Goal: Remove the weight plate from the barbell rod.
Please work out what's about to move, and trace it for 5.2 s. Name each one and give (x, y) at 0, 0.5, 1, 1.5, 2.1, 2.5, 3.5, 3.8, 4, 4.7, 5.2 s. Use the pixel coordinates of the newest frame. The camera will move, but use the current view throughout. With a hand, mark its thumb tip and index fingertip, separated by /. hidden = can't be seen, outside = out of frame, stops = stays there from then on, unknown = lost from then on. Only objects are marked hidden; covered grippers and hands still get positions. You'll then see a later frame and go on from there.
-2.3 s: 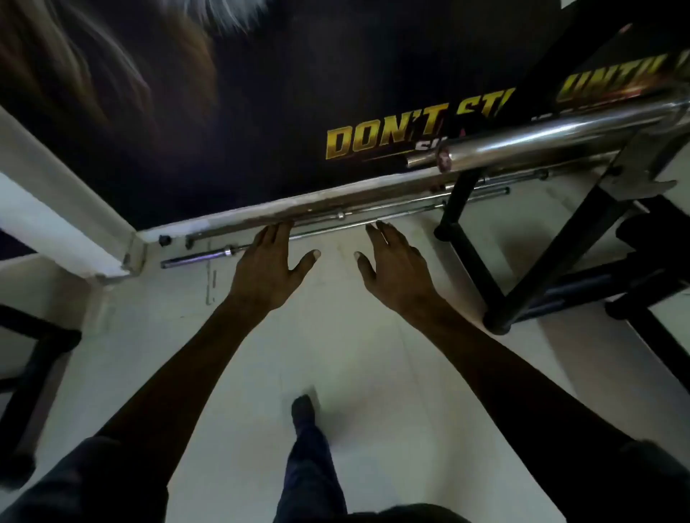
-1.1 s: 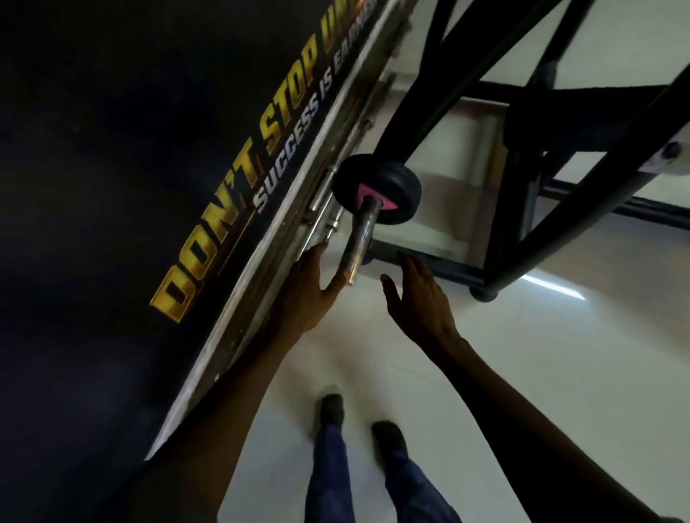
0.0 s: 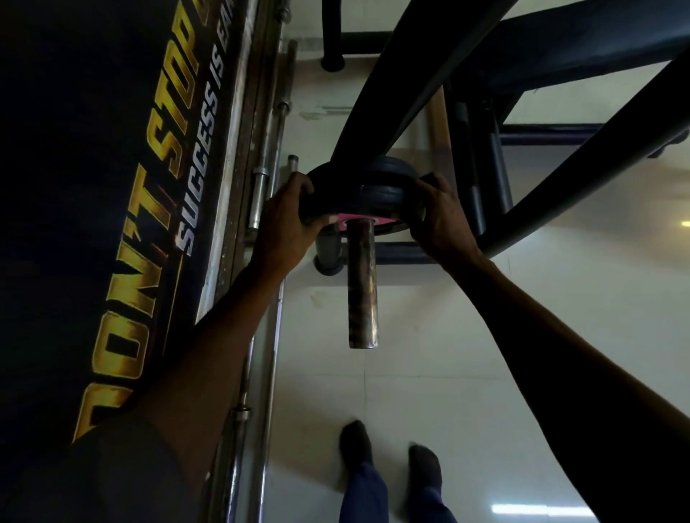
black weight plate with pink center: (361, 209) (358, 259) (375, 399) outside hidden hidden hidden outside outside outside outside
left hand: (333, 219)/(311, 197) (322, 264)/(314, 243) (335, 403)/(320, 379) outside unknown
right hand: (404, 209)/(403, 186) (408, 250)/(402, 249) (426, 391)/(421, 386) outside unknown

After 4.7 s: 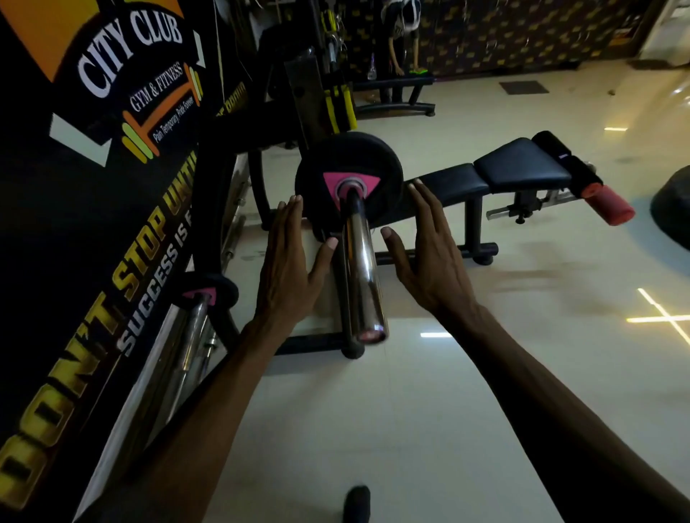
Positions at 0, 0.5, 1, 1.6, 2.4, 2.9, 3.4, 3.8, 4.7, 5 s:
black weight plate with pink center: (205, 292) (205, 292) (205, 292) (205, 292) (203, 288) (196, 314) (173, 386) (170, 413) (346, 392) (367, 336)
left hand: (331, 239)/(297, 200) (278, 374)/(247, 319) (135, 420)/(115, 372) (138, 323)/(134, 303) (172, 282)/(175, 284) (165, 313)/(168, 306) (136, 384)/(139, 373) (121, 416)/(124, 397) (280, 382)/(276, 352) (315, 329)/(306, 305)
right hand: (388, 228)/(414, 188) (341, 376)/(371, 317) (188, 424)/(218, 374) (178, 313)/(196, 293) (217, 282)/(217, 276) (210, 308)/(207, 306) (189, 377)/(185, 375) (184, 412)/(183, 391) (398, 394)/(400, 359) (425, 325)/(424, 296)

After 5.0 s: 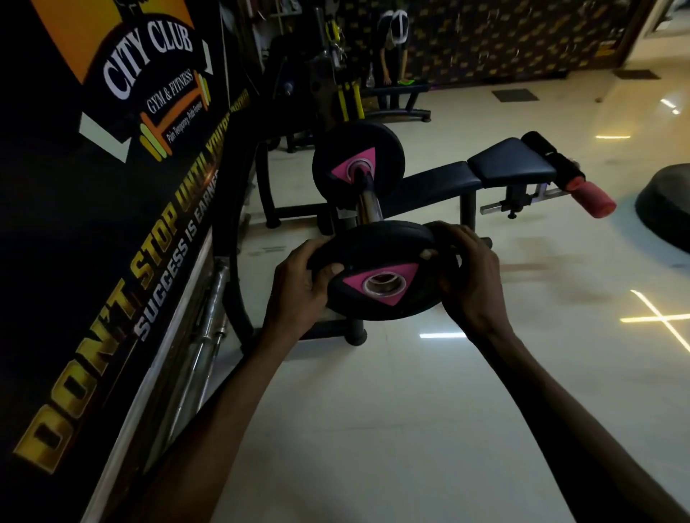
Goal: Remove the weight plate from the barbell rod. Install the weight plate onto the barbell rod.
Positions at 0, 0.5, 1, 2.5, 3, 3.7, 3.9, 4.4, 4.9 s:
black weight plate with pink center: (381, 273) (375, 240) (365, 177) (363, 171) (363, 171) hidden hidden hidden hidden
left hand: (342, 260)/(332, 246) (359, 232)/(338, 199) (353, 167)/(327, 139) (380, 319)/(359, 270) (530, 348)/(514, 308) outside outside outside outside
right hand: (427, 251)/(426, 231) (397, 216)/(408, 188) (377, 163)/(398, 132) (447, 307)/(478, 273) (594, 372)/(632, 352) outside outside outside outside

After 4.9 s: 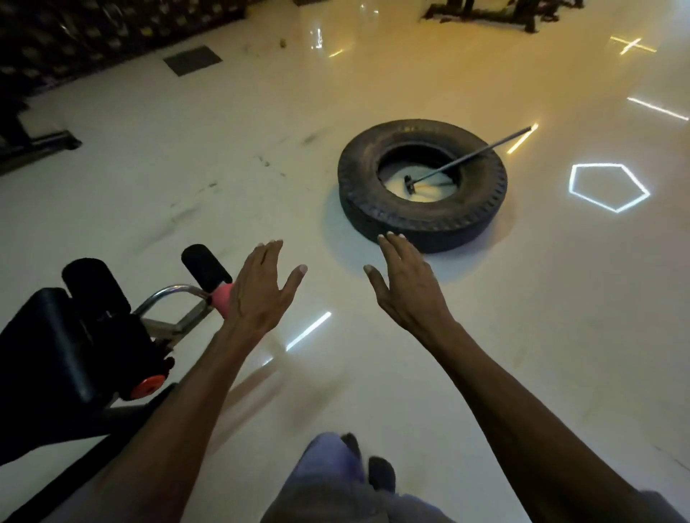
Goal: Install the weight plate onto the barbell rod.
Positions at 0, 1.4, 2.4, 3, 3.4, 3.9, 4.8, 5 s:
left hand: (300, 266)/(276, 241) (99, 42)/(77, 44) outside outside outside outside outside outside
right hand: (370, 265)/(384, 235) (130, 28)/(127, 20) outside outside outside outside outside outside

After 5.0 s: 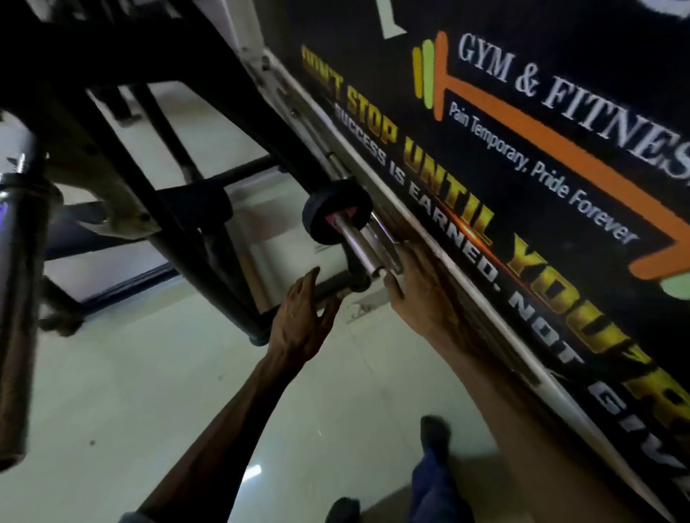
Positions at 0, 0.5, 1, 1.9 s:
left hand: (340, 294)/(317, 265) (352, 228)/(325, 215) (331, 215)/(312, 199) (322, 226)/(321, 222)
right hand: (385, 275)/(397, 247) (382, 204)/(382, 185) (355, 208)/(353, 184) (360, 207)/(352, 197)

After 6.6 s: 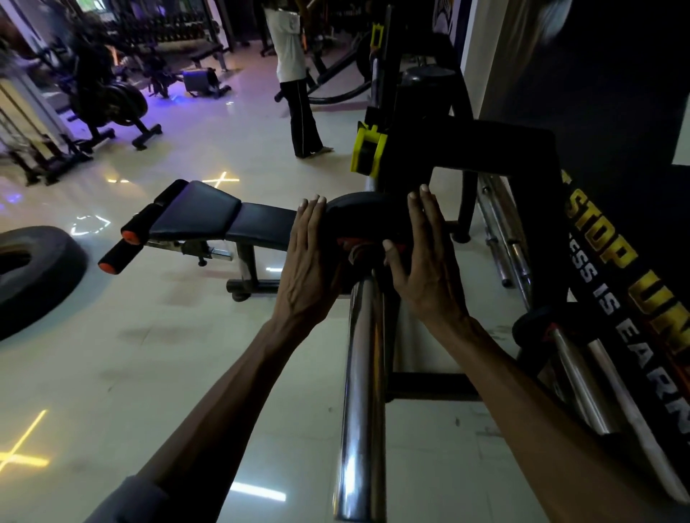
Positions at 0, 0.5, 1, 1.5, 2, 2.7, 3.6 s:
black weight plate with red center: (552, 328) (552, 328) (552, 328) (552, 328) (552, 328) (555, 324) (597, 428)
right hand: (389, 237)/(418, 193) (395, 440)/(433, 373) outside outside outside (595, 320)/(594, 309) (656, 427)/(651, 413)

